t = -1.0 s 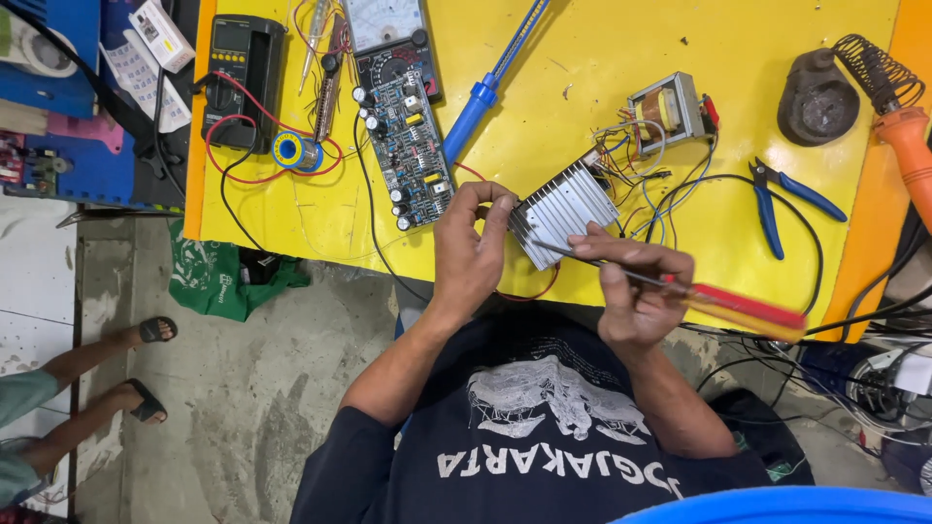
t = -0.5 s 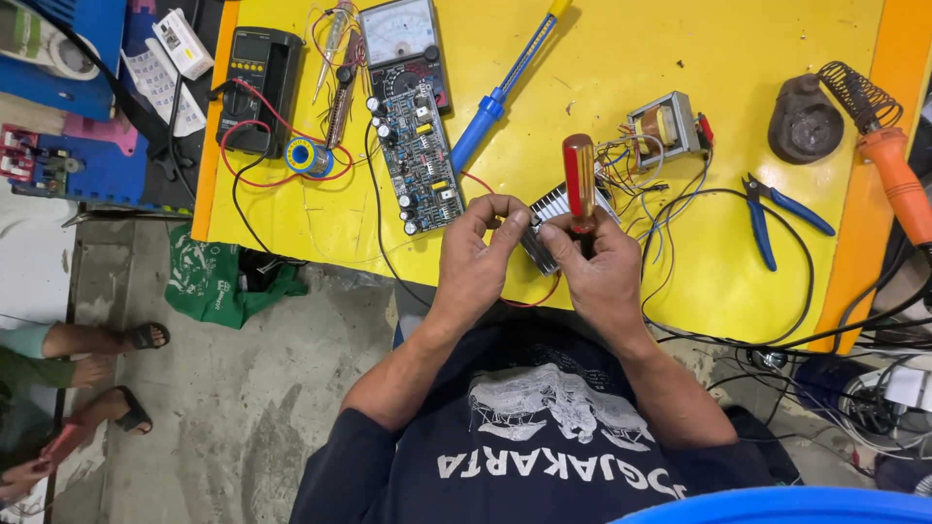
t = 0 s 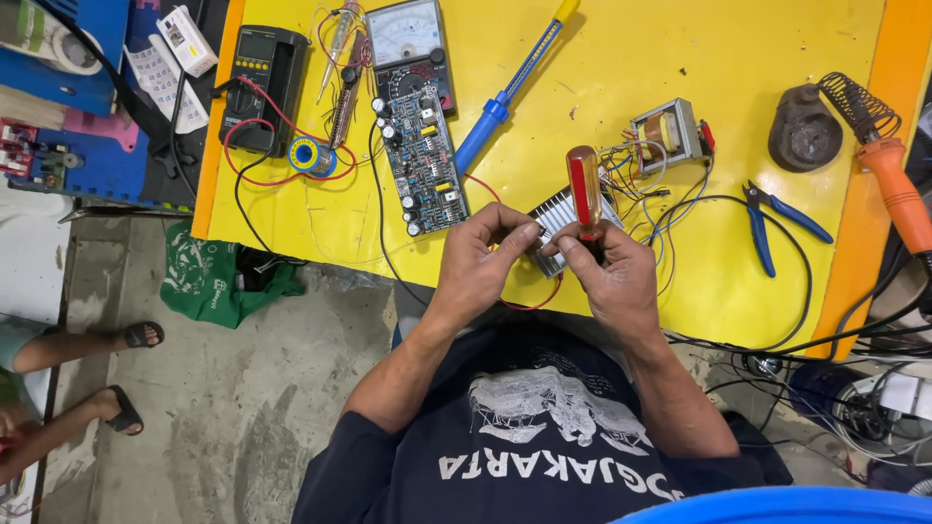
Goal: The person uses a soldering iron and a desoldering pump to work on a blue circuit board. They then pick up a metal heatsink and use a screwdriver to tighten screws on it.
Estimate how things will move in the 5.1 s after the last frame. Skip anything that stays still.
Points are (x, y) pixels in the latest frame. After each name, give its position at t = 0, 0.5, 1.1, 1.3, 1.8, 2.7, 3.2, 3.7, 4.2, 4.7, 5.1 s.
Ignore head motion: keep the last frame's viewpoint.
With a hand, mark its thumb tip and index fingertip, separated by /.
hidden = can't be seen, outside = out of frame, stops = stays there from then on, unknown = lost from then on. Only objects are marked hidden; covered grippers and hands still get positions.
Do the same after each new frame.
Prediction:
red-handled screwdriver: (585, 213) (575, 204) (704, 254) (691, 253) (681, 235) stops
blue-handled cutting pliers: (770, 215) (770, 215) (770, 215) (770, 215) (770, 215) (770, 215) (770, 215) (596, 266) (583, 282) (594, 263) (648, 258)
small black electronic component: (543, 234) (539, 234) (510, 227) (509, 226) (512, 226) (561, 265) (528, 223) (550, 263) (554, 267) (552, 269) (550, 261)
left hand: (532, 227)/(536, 228) (531, 226)/(530, 230) (502, 224)/(504, 229) (502, 224)/(504, 230) (507, 221)/(505, 235) (553, 259)/(554, 259) (523, 224)/(519, 232) (539, 261)/(540, 265) (545, 261)/(551, 275) (545, 271)/(545, 272) (544, 258)/(549, 269)
right hand: (560, 239)/(555, 232) (548, 237)/(547, 234) (696, 266)/(711, 259) (682, 263)/(702, 251) (668, 238)/(702, 221) (595, 266)/(592, 263) (745, 223)/(800, 197) (564, 264)/(573, 242) (560, 262)/(556, 256) (566, 259)/(563, 259) (620, 240)/(609, 245)

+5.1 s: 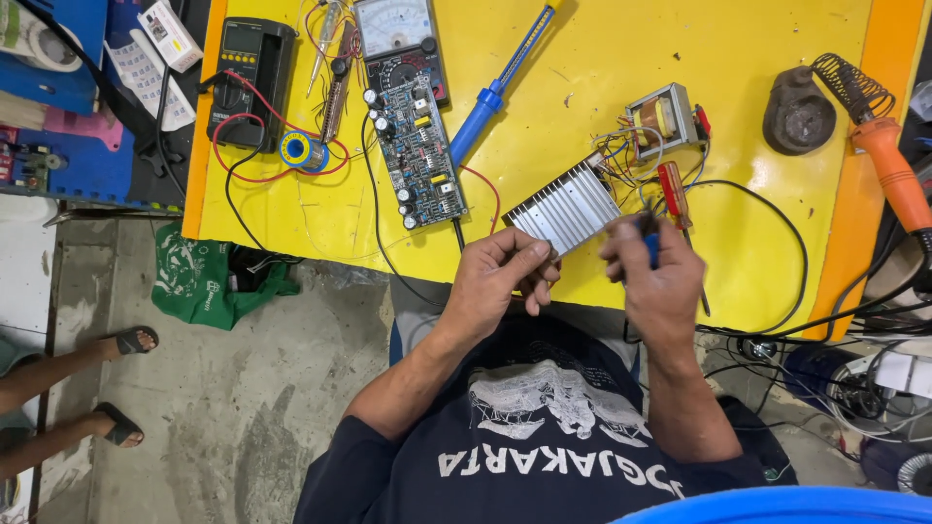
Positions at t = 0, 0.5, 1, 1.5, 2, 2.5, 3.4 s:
blue-handled cutting pliers: (650, 243) (761, 214) stops
orange soldering iron: (878, 140) (878, 140) (885, 143) (731, 262) (673, 275) (672, 272) (648, 220)
small black electronic component: (552, 249) (571, 223) (566, 214) (569, 213) (573, 215) (574, 215) (510, 183)
left hand: (545, 246)/(551, 258) (565, 223)/(574, 233) (559, 210)/(569, 221) (562, 214)/(571, 223) (563, 218)/(573, 226) (564, 217)/(575, 225) (503, 187)/(513, 191)
right hand: (621, 227)/(610, 232) (790, 183)/(831, 184) (900, 179)/(924, 156) (743, 282)/(761, 268) (671, 286)/(684, 275) (666, 285)/(679, 271) (643, 239)/(657, 227)

